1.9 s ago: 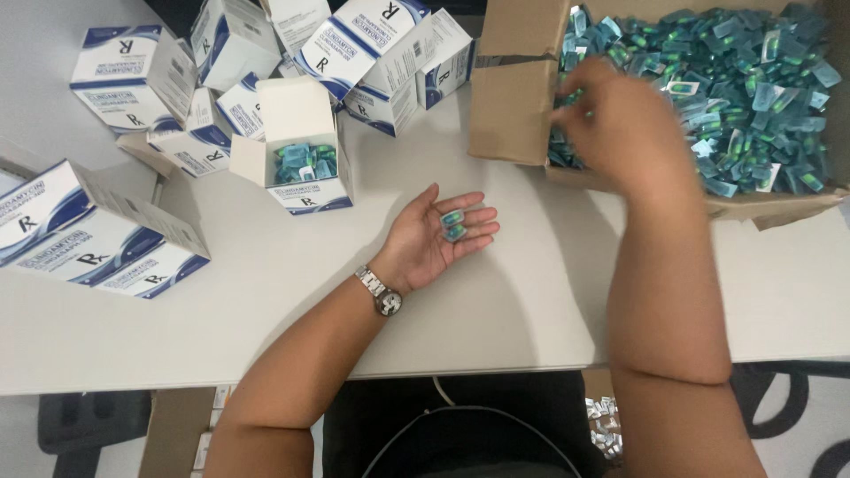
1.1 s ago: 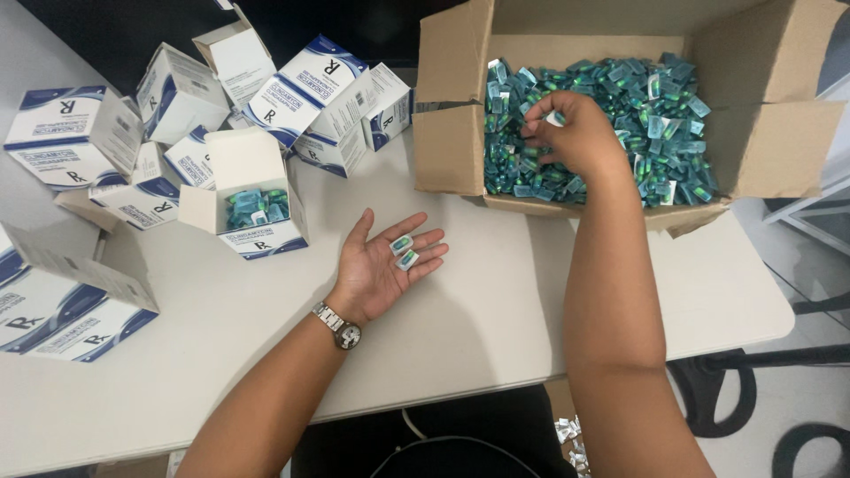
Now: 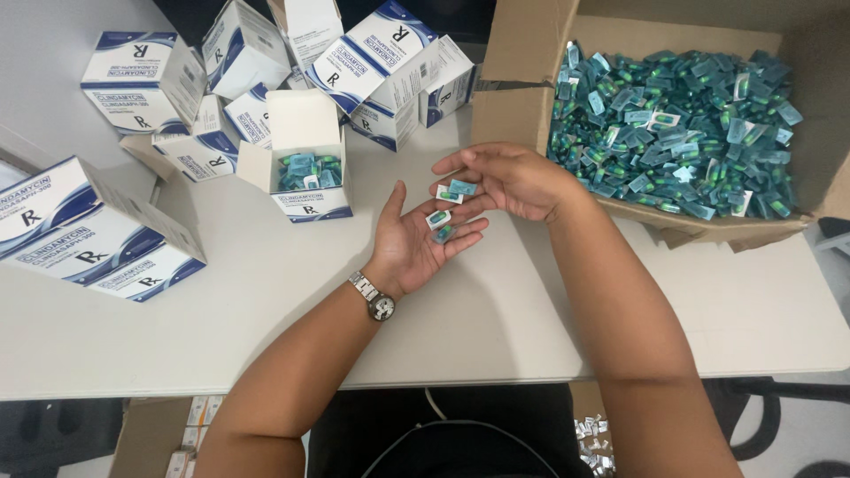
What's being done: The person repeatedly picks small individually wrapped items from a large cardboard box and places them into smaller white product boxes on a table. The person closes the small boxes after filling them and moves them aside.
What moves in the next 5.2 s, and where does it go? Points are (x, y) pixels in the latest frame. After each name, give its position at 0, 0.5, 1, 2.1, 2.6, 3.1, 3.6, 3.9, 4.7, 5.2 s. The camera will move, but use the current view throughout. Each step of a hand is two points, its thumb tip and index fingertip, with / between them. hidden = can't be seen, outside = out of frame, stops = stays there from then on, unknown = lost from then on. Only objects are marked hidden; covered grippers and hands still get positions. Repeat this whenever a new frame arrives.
white and blue Rx medicine box: (309, 181) (309, 181) (309, 181) (309, 181) (309, 181) (309, 181) (309, 181) (309, 181) (314, 178) (372, 244)
few teal wrapped capsules: (441, 226) (425, 213) (296, 153) hidden hidden hidden hidden hidden hidden hidden
few teal wrapped capsules: hidden hidden hidden (509, 185) (444, 228) (442, 230) (439, 223) (296, 146) hidden hidden
left hand: (398, 178)/(466, 197) (408, 188)/(447, 191) (310, 134)/(309, 131) (427, 193)/(471, 200) (425, 204)/(453, 214) (421, 201)/(464, 207) (437, 201)/(456, 193) (306, 146)/(311, 134) (270, 173)/(269, 149) (331, 253)/(335, 216)
right hand: (465, 151)/(439, 170) (415, 223)/(410, 202) (606, 131)/(614, 89) (508, 190)/(500, 184) (457, 211)/(443, 190) (458, 195)/(438, 187) (504, 179)/(469, 158) (653, 110)/(615, 78) (479, 161)/(450, 142) (407, 266)/(400, 160)

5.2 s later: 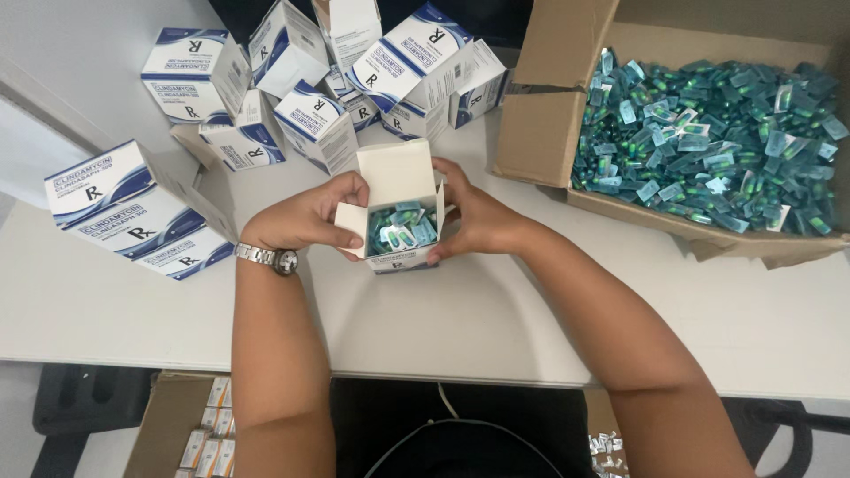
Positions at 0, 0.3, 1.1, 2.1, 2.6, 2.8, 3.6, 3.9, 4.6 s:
white and blue Rx medicine box: (401, 232) (414, 204) (419, 197) (422, 200) (415, 198) (413, 198) (413, 202) (414, 201) (280, 296)
left hand: (359, 242)/(365, 207) (348, 212)/(357, 163) (377, 201)/(389, 151) (389, 187)/(403, 166) (390, 197)/(400, 159) (389, 195)/(399, 157) (406, 212)/(414, 183) (407, 214)/(412, 194) (266, 325)/(222, 266)
right hand: (431, 261)/(431, 159) (438, 232)/(454, 131) (455, 178)/(469, 135) (455, 201)/(437, 192) (434, 198)/(433, 190) (435, 197)/(435, 189) (438, 203)/(437, 193) (438, 211)/(436, 198) (439, 214)/(447, 185)

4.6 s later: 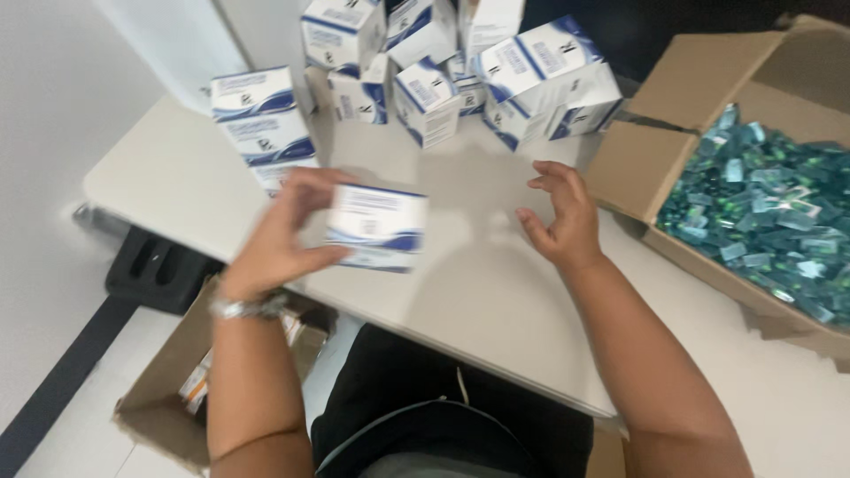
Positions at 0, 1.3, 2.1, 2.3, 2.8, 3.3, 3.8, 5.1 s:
white and blue Rx medicine box: (377, 227) (239, 149) (255, 145) stops
white and blue Rx medicine box: (428, 102) (428, 102) (467, 121) (532, 161) (517, 171) (492, 181) (517, 182) (534, 180)
left hand: (345, 256)/(329, 193) (297, 163)/(197, 106) (486, 145)/(456, 115) (503, 188)/(501, 144) (512, 184)/(513, 152) (462, 131)/(462, 94) (501, 223)/(513, 175) (512, 190)/(516, 141)
right hand: (519, 209)/(534, 183) (496, 235)/(499, 217) (499, 237)/(499, 214) (501, 213)/(559, 136) (488, 216)/(537, 164) (485, 222)/(512, 161) (521, 194)/(552, 154) (526, 185)/(577, 146)

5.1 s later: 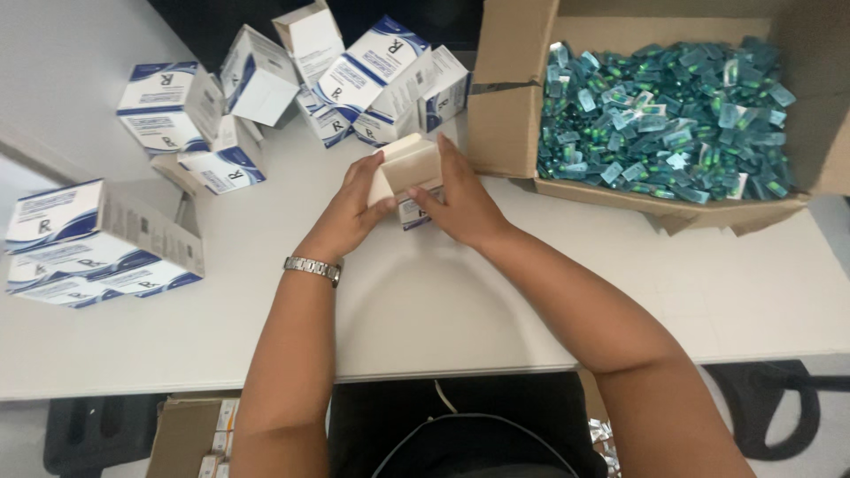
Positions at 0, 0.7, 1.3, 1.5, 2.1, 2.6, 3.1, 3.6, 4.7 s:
handful of teal wrapped capsules: hidden hidden (654, 75) (675, 53) (490, 215) (430, 254) (442, 244) (448, 242) (430, 248)
left hand: (400, 200)/(383, 152) (406, 177)/(362, 126) (397, 170)/(385, 161) (401, 172)/(394, 170) (443, 216)/(429, 223) (430, 212)/(424, 215) (444, 277)/(446, 215) (444, 229)/(441, 221) (438, 205)/(437, 191)
right hand: (410, 190)/(442, 135) (629, 69)/(687, 14) (628, 99)/(635, 65) (654, 75)/(666, 49) (490, 210)/(484, 197) (444, 268)/(432, 234) (477, 241)/(463, 203) (466, 216)/(459, 211) (475, 192)/(444, 213)

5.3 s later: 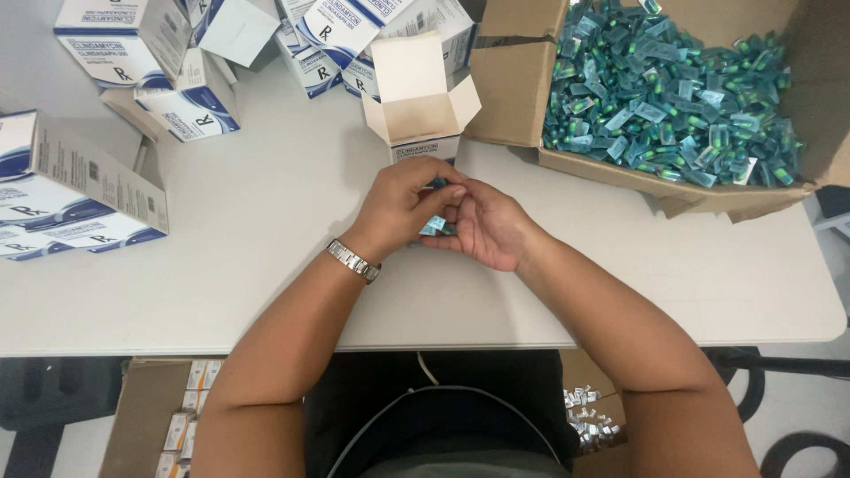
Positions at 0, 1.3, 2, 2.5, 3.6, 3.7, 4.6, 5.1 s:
few teal wrapped capsules: (436, 219) (454, 195) (416, 101) hidden hidden hidden hidden hidden
few teal wrapped capsules: hidden hidden hidden hidden (469, 196) (475, 197) (475, 170) (475, 166)
left hand: (458, 193)/(457, 181) (408, 144)/(415, 143) (392, 135)/(403, 136) (403, 152)/(420, 167) (413, 186)/(431, 169) (414, 185)/(432, 169) (418, 193)/(442, 176) (416, 178)/(437, 168)
right hand: (462, 170)/(420, 186) (472, 194)/(447, 170) (417, 104)/(397, 77) (474, 233)/(450, 188) (478, 219)/(461, 186) (475, 213)/(462, 188) (486, 158)/(465, 145) (494, 146)/(468, 138)

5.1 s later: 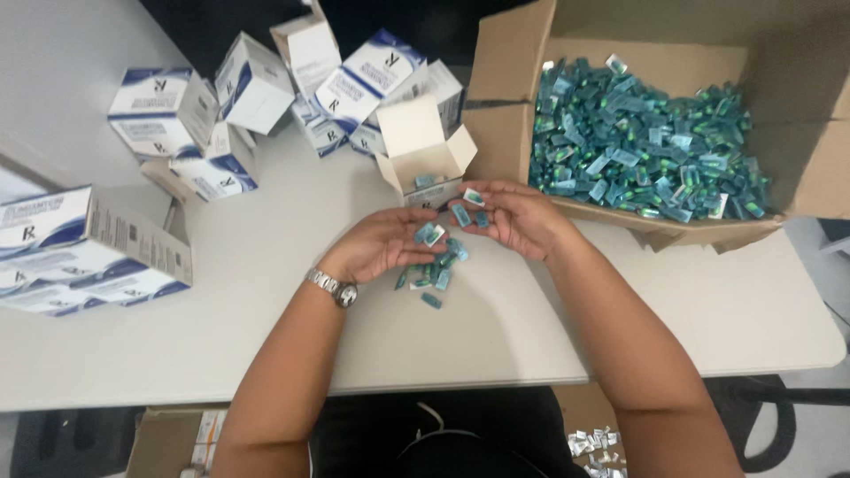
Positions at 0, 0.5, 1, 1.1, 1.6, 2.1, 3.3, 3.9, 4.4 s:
handful of teal wrapped capsules: (433, 270) (433, 270) (433, 270) (433, 270) (437, 261) (444, 254) (421, 267) stops
few teal wrapped capsules: (470, 210) (444, 224) (452, 226) (457, 191) hidden hidden hidden hidden hidden
few teal wrapped capsules: hidden hidden hidden hidden hidden hidden (473, 238) (462, 233) (451, 237)
left hand: (415, 223)/(435, 214) (419, 218)/(433, 200) (416, 217)/(428, 203) (392, 203)/(392, 192) (442, 294)/(441, 237) (437, 271)/(440, 247) (420, 247)/(426, 233) (419, 235)/(416, 224) (445, 244)/(448, 207)
right hand: (486, 192)/(462, 186) (459, 207)/(435, 214) (455, 201)/(437, 204) (462, 179)/(452, 171) (447, 171)/(436, 156) (450, 268)/(446, 244) (476, 207)/(461, 217) (481, 200)/(442, 211) (474, 195)/(435, 215)

